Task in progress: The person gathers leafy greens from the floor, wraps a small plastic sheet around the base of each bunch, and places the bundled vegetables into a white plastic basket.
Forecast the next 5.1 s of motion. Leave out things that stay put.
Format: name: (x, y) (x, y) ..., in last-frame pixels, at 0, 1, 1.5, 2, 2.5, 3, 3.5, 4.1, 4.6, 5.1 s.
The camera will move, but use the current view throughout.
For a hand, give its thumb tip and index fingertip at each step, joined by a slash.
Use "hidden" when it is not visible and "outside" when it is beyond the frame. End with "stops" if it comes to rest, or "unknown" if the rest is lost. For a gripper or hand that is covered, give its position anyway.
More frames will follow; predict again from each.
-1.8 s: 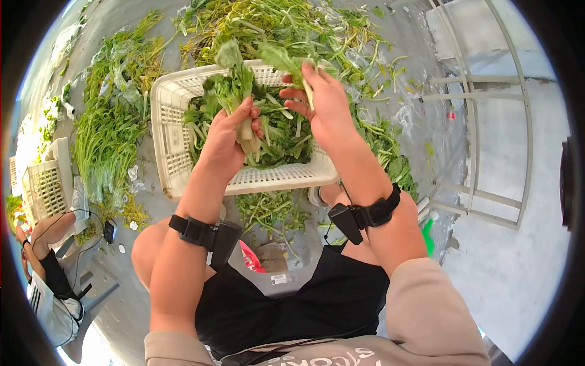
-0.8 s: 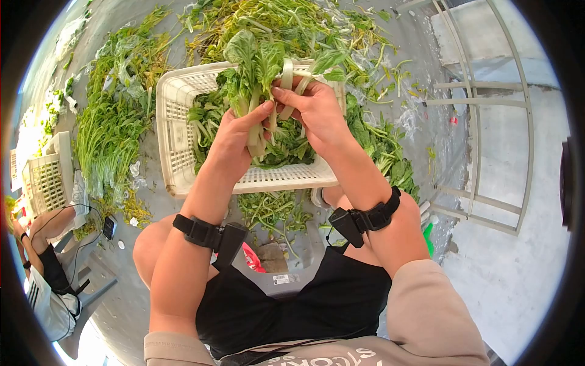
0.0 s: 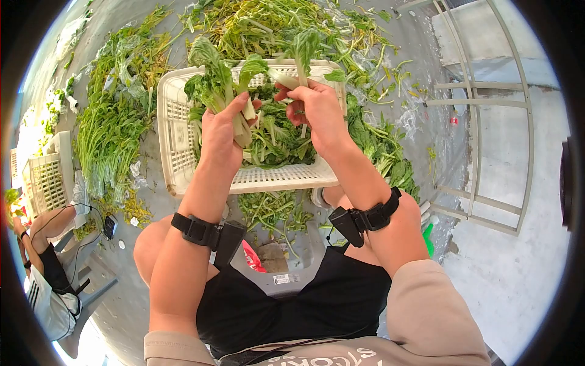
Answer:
bunch of leafy greens: (222, 93) (237, 102) (229, 97) (235, 97) (255, 95) (257, 103) (252, 100) (236, 94) (250, 95) (248, 91)
handful of thin leafy stalks: (302, 71) (251, 101) (246, 104) (283, 65) (274, 80) hidden hidden hidden hidden hidden
left hand: (247, 94)/(242, 91) (234, 100)/(250, 90) (230, 95)/(248, 90) (237, 97)/(246, 95) (250, 91)/(269, 91) (241, 85)/(269, 88) (248, 90)/(261, 98) (254, 98)/(252, 101) (262, 103)/(260, 108) (255, 100)/(257, 102)
right hand: (293, 91)/(280, 86) (269, 113)/(254, 96) (261, 125)/(247, 104) (285, 84)/(279, 89) (279, 85)/(266, 81) (259, 110)/(257, 93) (269, 101)/(269, 93) (250, 335)/(269, 325) outside/(358, 357) (279, 185)/(290, 203)

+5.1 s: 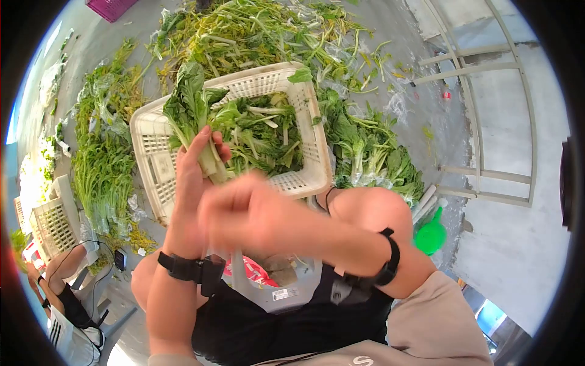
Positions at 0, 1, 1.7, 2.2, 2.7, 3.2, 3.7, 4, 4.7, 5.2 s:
bunch of leafy greens: (197, 121) (177, 125) (181, 132) (101, 130) (86, 159) (75, 196) (79, 194) (82, 192) (92, 179) (134, 142)
pair of pale leafy stalks: hidden hidden hidden hidden hidden (167, 161) (167, 161) (167, 161) (174, 161) (229, 120)
left hand: (204, 128)/(209, 129) (185, 124)/(198, 112) (195, 130)/(197, 129) (119, 132)/(120, 130) (86, 151)/(89, 157) (69, 187)/(73, 192) (74, 189)/(76, 188) (76, 185)/(81, 182) (88, 170)/(91, 172) (142, 142)/(149, 138)
right hand: (205, 232)/(224, 246) (226, 119)/(222, 120) (214, 136)/(214, 127) (262, 91)/(258, 96) (235, 148)/(238, 147) (189, 163)/(191, 155) (179, 167)/(185, 156) (177, 167)/(182, 162) (171, 161)/(174, 158) (237, 103)/(238, 98)

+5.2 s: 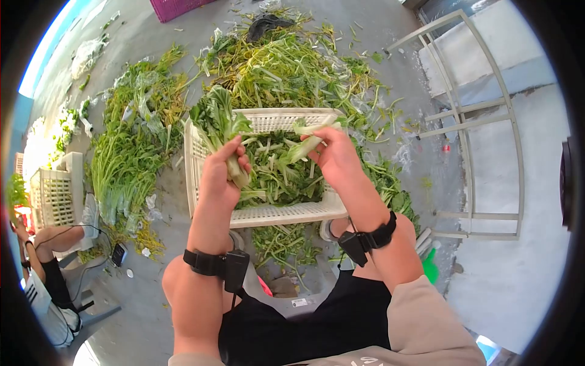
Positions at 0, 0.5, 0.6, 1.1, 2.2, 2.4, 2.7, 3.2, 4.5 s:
bunch of leafy greens: (222, 135) (271, 141) (274, 142) (264, 145) (258, 143) (258, 143) (256, 145) (260, 145) (266, 151)
pair of pale leafy stalks: (306, 142) (320, 133) (323, 129) (286, 167) (300, 136) (302, 130) (302, 137) (304, 143) (291, 150)
left hand: (233, 138)/(236, 137) (258, 134)/(281, 146) (259, 135)/(284, 147) (264, 141)/(273, 147) (264, 139)/(267, 145) (264, 139)/(268, 145) (261, 139)/(264, 145) (246, 132)/(268, 142) (250, 139)/(271, 144)
right hand: (315, 131)/(314, 128) (327, 127)/(325, 122) (327, 122)/(326, 118) (287, 172)/(281, 162) (301, 132)/(301, 129) (303, 130)/(300, 125) (309, 126)/(300, 123) (319, 123)/(309, 122) (290, 136)/(287, 137)

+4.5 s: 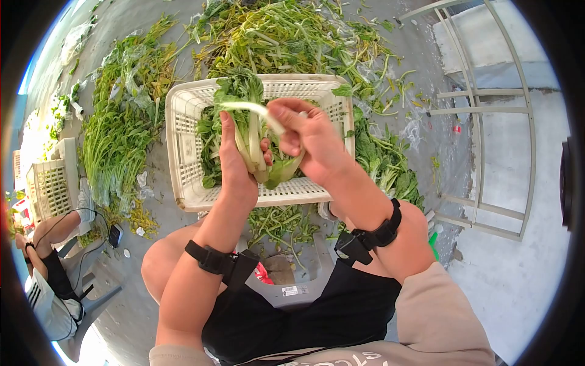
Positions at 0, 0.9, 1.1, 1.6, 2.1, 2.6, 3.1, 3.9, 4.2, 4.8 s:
bunch of leafy greens: (247, 128) (256, 132) (251, 129) (243, 126) (241, 122) (242, 123) (244, 123) (246, 127) (234, 122) (150, 111)
pair of pale leafy stalks: (274, 128) (268, 83) (257, 118) (270, 143) (301, 147) (304, 126) (304, 76) (239, 129) hidden hidden
left hand: (226, 114)/(254, 119) (230, 120)/(265, 129) (226, 120)/(261, 130) (222, 116)/(255, 124) (242, 115)/(251, 122) (239, 113)/(249, 122) (260, 123)/(260, 127) (231, 112)/(257, 110) (234, 115)/(252, 118) (154, 97)/(158, 103)
right hand: (274, 110)/(270, 110) (273, 104)/(271, 95) (258, 124)/(258, 120) (247, 142)/(247, 138) (296, 120)/(292, 116) (292, 123)/(291, 112) (316, 87)/(316, 84) (272, 147)/(267, 139) (259, 161)/(251, 149) (277, 170)/(276, 171)

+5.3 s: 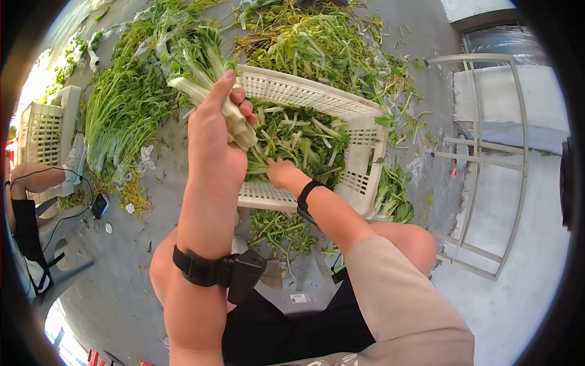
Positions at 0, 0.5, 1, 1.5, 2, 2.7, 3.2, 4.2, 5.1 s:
bunch of leafy greens: (212, 90) (248, 87) (308, 116) (344, 121) (343, 121) (342, 116) (336, 118) (310, 125) (290, 103)
thick white bok choy stalk: (260, 167) (278, 156) (379, 107) (339, 112) (333, 115) (345, 110) (325, 102) hidden hidden
left hand: (228, 75)/(232, 83) (264, 82)/(261, 88) (324, 116)/(319, 117) (347, 108)/(351, 121) (362, 133)/(351, 124) (356, 129)/(353, 128) (352, 127)/(345, 126) (331, 117)/(324, 122) (311, 102)/(307, 100)
right hand: (286, 179)/(279, 178) (296, 166)/(293, 152) (402, 141)/(393, 127) (371, 154)/(363, 135) (357, 159)/(356, 142) (376, 136)/(372, 123) (354, 146)/(352, 134) (395, 176)/(392, 166) (485, 207)/(485, 201)

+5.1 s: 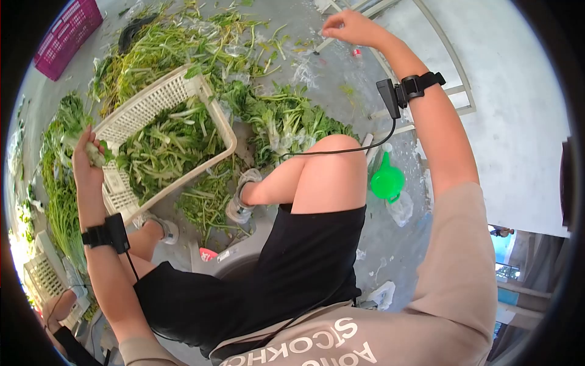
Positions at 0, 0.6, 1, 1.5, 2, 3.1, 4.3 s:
bunch of leafy greens: (82, 139) (95, 125) (110, 121) (120, 110) (135, 98) (99, 177) (121, 175)
small clear plastic sheet: hidden (223, 114) (223, 114) (247, 89) (261, 51) (128, 171) (149, 167)
left hand: (88, 129)/(92, 127) (101, 127)/(102, 128) (109, 127)/(110, 132) (127, 123)/(126, 124) (144, 119)/(142, 115) (134, 193)/(130, 184) (153, 181)/(149, 177)
right hand: (324, 33)/(326, 30) (274, 63)/(273, 63) (233, 114)/(227, 111) (265, 72)/(264, 69) (272, 57)/(268, 36) (144, 195)/(148, 185) (164, 184)/(168, 178)

